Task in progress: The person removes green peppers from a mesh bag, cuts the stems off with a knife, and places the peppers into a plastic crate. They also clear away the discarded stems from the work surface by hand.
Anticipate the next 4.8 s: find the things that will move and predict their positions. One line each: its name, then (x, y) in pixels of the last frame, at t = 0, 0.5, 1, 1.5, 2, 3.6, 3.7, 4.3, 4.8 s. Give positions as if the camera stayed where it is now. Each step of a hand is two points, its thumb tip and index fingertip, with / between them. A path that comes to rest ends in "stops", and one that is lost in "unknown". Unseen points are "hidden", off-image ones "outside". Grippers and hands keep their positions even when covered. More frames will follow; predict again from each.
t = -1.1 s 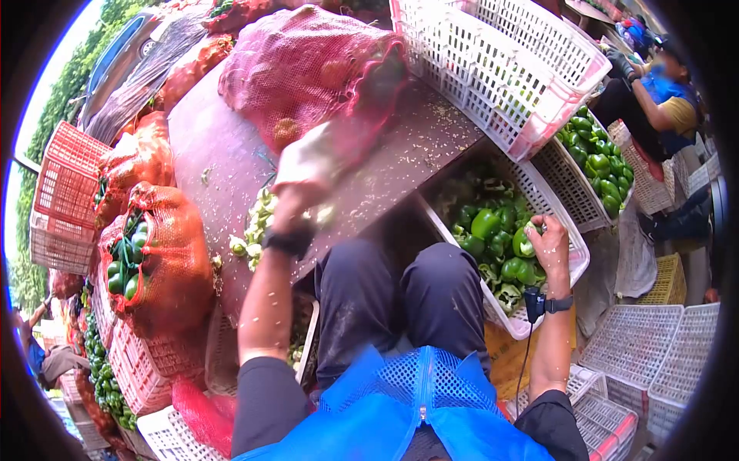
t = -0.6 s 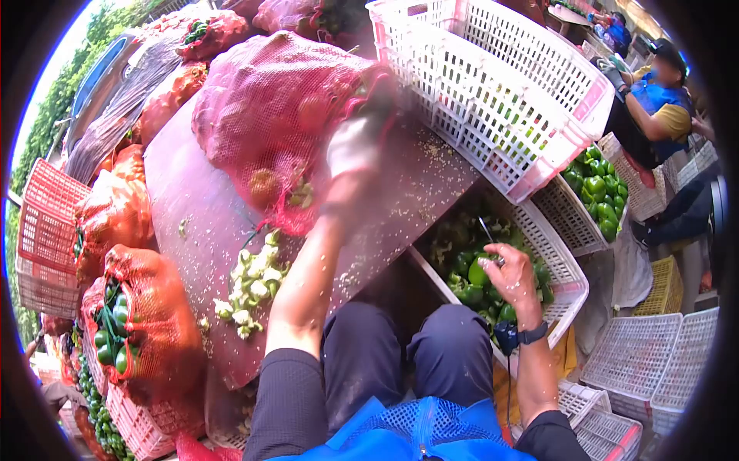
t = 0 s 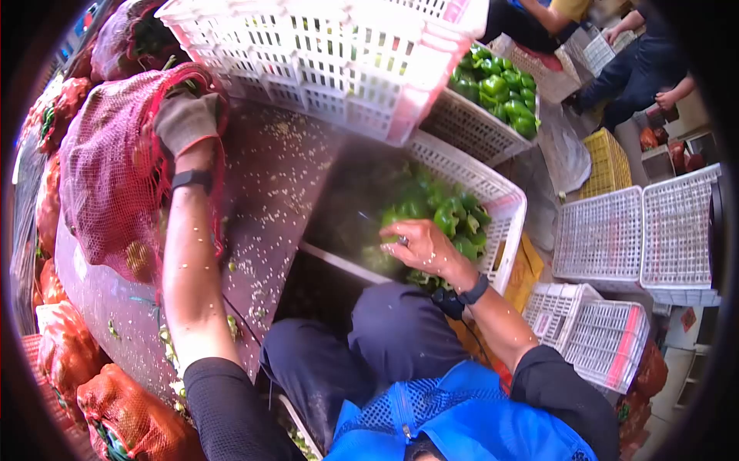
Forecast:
small knife: (372, 222) (349, 191) (348, 219) (356, 273) (363, 265) hidden hidden (514, 165) (473, 216)
large green bell pepper: hidden (185, 216) (291, 241) (265, 275) (265, 253) (388, 267) (398, 271) (371, 232) (428, 232)
pepper stem with core: hidden hidden hidden hidden hidden hidden hidden (480, 195) (506, 206)
left hand: (212, 96)/(192, 106) (153, 206)/(164, 196) (285, 271)/(280, 262) (279, 283)/(264, 264) (170, 255)/(230, 231) (351, 230)/(378, 230) (395, 269)/(385, 239) (370, 227)/(366, 225) (420, 237)/(447, 219)
right hand: (387, 247)/(385, 233) (359, 238)/(357, 217) (309, 300)/(303, 229) (348, 328)/(342, 277) (372, 302)/(366, 290) (437, 278)/(442, 221) (420, 276)/(414, 230) (467, 204)/(470, 186) (451, 257)/(441, 227)

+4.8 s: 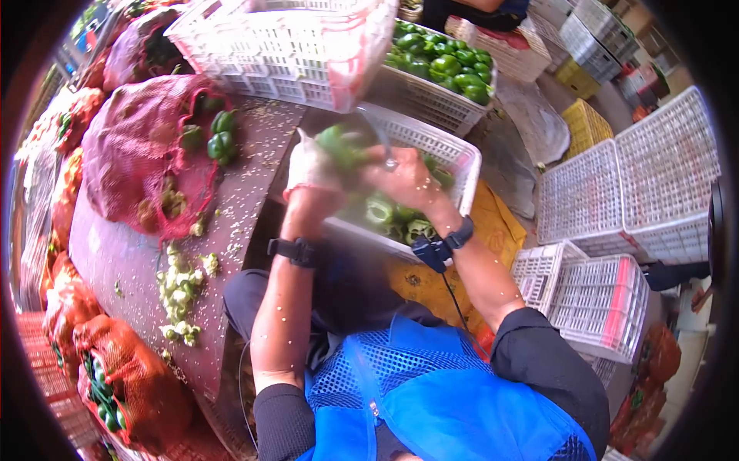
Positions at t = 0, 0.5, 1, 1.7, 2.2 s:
small knife: (382, 138) (477, 135) (296, 154) (209, 129) (221, 132)
large green bell pepper: (342, 150) (377, 118) hidden hidden hidden
dark green bell pepper: (222, 148) (222, 148) (222, 148) (217, 146) (234, 170)
pepper stem with core: (417, 131) (447, 144) hidden hidden hidden
left hand: (320, 141)/(361, 143) (394, 124)/(378, 126) (290, 152)/(286, 147) (148, 244)/(144, 233) (207, 155)/(227, 152)
right hand: (364, 169)/(361, 153) (447, 154)/(449, 143) (273, 173)/(271, 140) (211, 155)/(223, 135) (237, 193)/(235, 145)

